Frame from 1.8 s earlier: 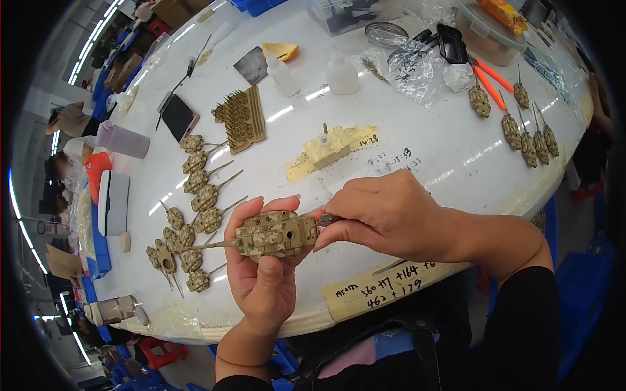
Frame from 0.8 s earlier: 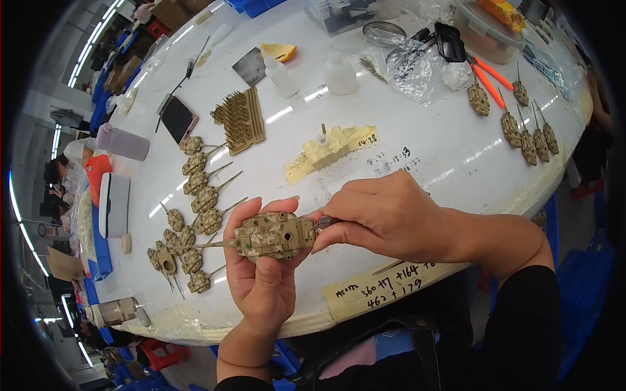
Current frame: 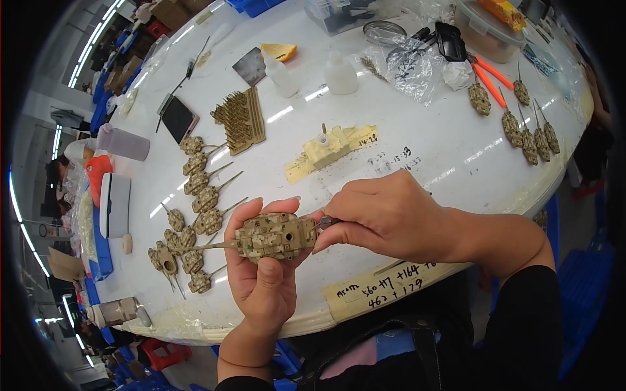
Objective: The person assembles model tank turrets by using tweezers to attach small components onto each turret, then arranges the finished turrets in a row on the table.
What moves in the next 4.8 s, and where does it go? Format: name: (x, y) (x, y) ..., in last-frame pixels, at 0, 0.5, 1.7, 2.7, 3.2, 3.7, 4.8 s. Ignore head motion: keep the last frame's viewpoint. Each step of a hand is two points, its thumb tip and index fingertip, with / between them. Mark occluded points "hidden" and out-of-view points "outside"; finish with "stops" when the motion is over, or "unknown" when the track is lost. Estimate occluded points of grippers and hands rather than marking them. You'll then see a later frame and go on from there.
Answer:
camouflage model tank turret: (275, 237) hidden (280, 234) (283, 236) (285, 237) (256, 223) (260, 222)
silver and black utility knife: (329, 222) (329, 223) (405, 90) (412, 92) (415, 112) stops
metal tweezers: (390, 267) (390, 267) (390, 267) (390, 267) (390, 267) (390, 267) (392, 245)
right hand: (328, 239)/(333, 222) (328, 239)/(333, 222) (406, 98)/(410, 102) (416, 100)/(416, 101) (417, 96)/(418, 98) (392, 257)/(385, 237) (372, 246)/(376, 236)

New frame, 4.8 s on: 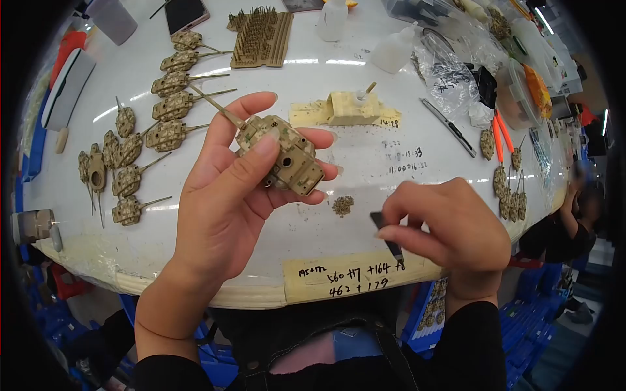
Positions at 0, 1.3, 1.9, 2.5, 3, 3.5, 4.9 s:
camouflage model tank turret: (280, 154) (287, 168) (306, 185) (309, 185) (328, 202) stops
metal tweezers: (387, 238) (410, 146) (438, 135) (441, 130) (474, 144) (447, 215) (452, 209)
tiny tan plastic component: hidden hidden hidden hidden (401, 161) (352, 194) (347, 206)
left hand: (272, 139)/(286, 101) (281, 148)/(265, 92) (303, 155)/(302, 103) (304, 164)/(305, 118) (334, 184)/(347, 178) (340, 186)/(353, 188) (337, 198)/(349, 198)
right hand: (395, 234)/(407, 224) (378, 165)/(379, 155) (430, 159)/(440, 153) (427, 150)/(437, 146) (432, 156)/(443, 154) (387, 225)/(412, 207) (400, 225)/(432, 197)

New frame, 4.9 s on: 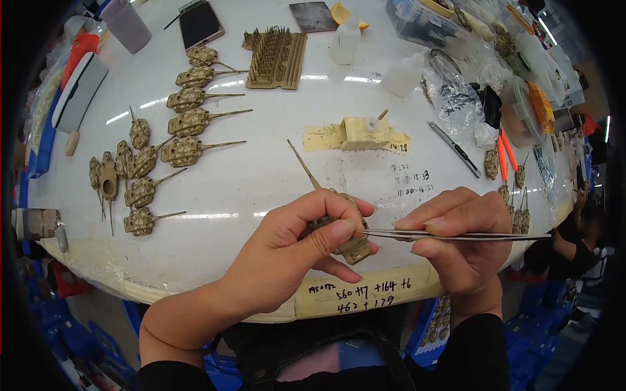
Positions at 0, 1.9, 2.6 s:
camouflage model tank turret: (339, 230) (314, 173) (328, 178)
metal tweezers: (455, 236) (443, 132) (467, 202)
tiny tan plastic component: (361, 232) (374, 123) (379, 207)
left hand: (352, 224)/(362, 223) (285, 158)/(293, 117) (314, 174)/(306, 123)
right hand: (408, 249)/(438, 225) (417, 125)/(423, 117) (467, 206)/(466, 187)

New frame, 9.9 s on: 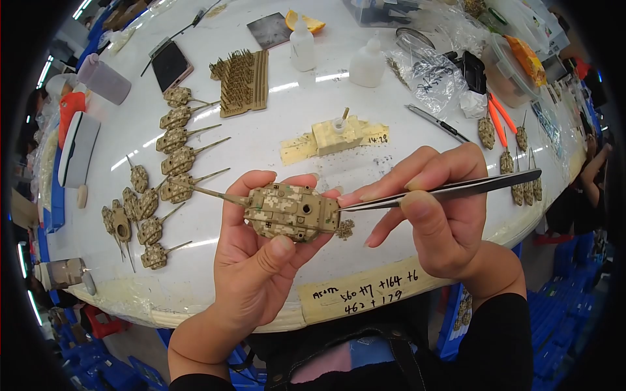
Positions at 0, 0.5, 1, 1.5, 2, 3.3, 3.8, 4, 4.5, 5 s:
camouflage model tank turret: hidden hidden (291, 212) (283, 216) (273, 221) (278, 221) (278, 221) (279, 222) (279, 223) (290, 220)
metal tweezers: (442, 192) (442, 191) (441, 191) (418, 218) (388, 224) (400, 238) (397, 241) (396, 244) (397, 248) (430, 173)
tiny tan plastic component: (339, 209) (339, 209) (338, 210) (322, 220) (306, 227) (313, 227) hidden hidden hidden hidden

